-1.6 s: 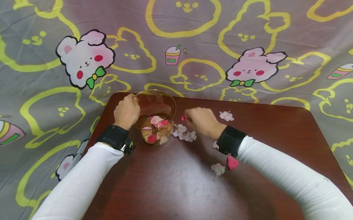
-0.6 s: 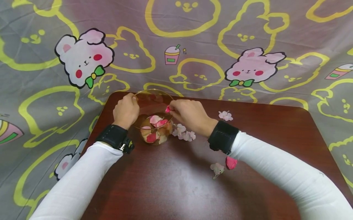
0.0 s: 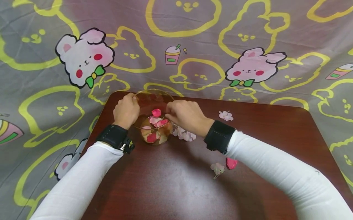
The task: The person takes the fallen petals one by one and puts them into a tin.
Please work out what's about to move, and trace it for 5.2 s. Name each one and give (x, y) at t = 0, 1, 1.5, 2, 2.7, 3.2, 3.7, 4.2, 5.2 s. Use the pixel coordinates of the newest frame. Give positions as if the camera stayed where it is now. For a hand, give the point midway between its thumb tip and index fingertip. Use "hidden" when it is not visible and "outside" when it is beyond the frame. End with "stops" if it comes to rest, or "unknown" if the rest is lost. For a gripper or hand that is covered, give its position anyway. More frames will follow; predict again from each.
pale pink blossom: (179, 131) (179, 131) (179, 131) (179, 131) (178, 134) (181, 127) (182, 117) (179, 105) hidden
right hand: (161, 115) (175, 109) (175, 116) (173, 122) (172, 132) (174, 123) (176, 112) (174, 102) (158, 112)

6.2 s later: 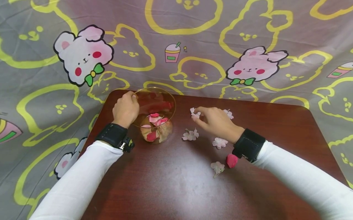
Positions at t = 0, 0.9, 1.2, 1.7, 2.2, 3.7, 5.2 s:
large red rose petal: (232, 161) (232, 161) (232, 161) (231, 161) (228, 157) (193, 121) (156, 115)
right hand: (186, 117) (209, 143) (217, 152) (220, 157) (217, 153) (187, 120) (164, 111)

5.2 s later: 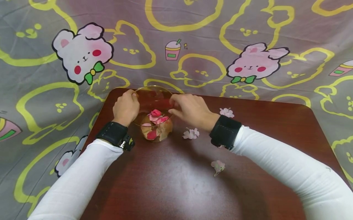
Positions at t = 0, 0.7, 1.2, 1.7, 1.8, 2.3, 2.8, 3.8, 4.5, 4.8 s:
pale pink blossom: (191, 134) (191, 134) (191, 134) (187, 135) (187, 136) (187, 134) (187, 111) (163, 114) stops
right hand: (164, 109) (180, 113) (183, 123) (183, 133) (184, 132) (186, 130) (186, 110) (163, 108) (176, 102) (194, 100)

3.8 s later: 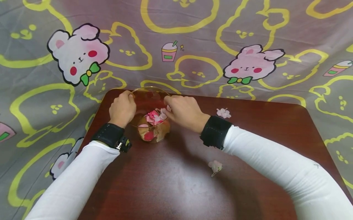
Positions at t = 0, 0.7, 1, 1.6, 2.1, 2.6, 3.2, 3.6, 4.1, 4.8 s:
pale pink blossom: (223, 113) (223, 113) (223, 113) (223, 113) (221, 116) (220, 113) (207, 104) (193, 103) (176, 103) (144, 121)
right hand: (160, 109) (173, 103) (191, 101) (214, 109) (218, 115) (215, 111) (202, 104) (190, 102) (173, 102) (156, 104)

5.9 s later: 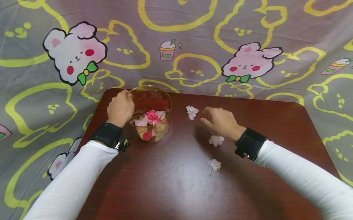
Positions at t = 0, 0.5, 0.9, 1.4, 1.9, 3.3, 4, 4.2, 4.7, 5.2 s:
pale pink blossom: (216, 140) (216, 140) (215, 141) (214, 139) (208, 132) (177, 112) (160, 112) (158, 116) hidden hidden
right hand: (194, 117) (206, 134) (205, 139) (206, 137) (198, 130) (168, 111) (153, 109) (147, 111) (152, 111) (174, 98)

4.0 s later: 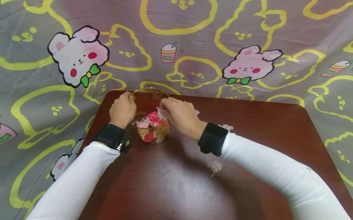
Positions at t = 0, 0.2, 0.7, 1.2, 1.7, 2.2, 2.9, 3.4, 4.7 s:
pale pink blossom: (227, 128) (227, 128) (227, 128) (227, 128) (227, 128) (227, 128) (224, 131) (222, 129) (201, 116)
right hand: (154, 111) (149, 112) (154, 112) (175, 100) (196, 107) (210, 120) (214, 127) (213, 125) (191, 113)

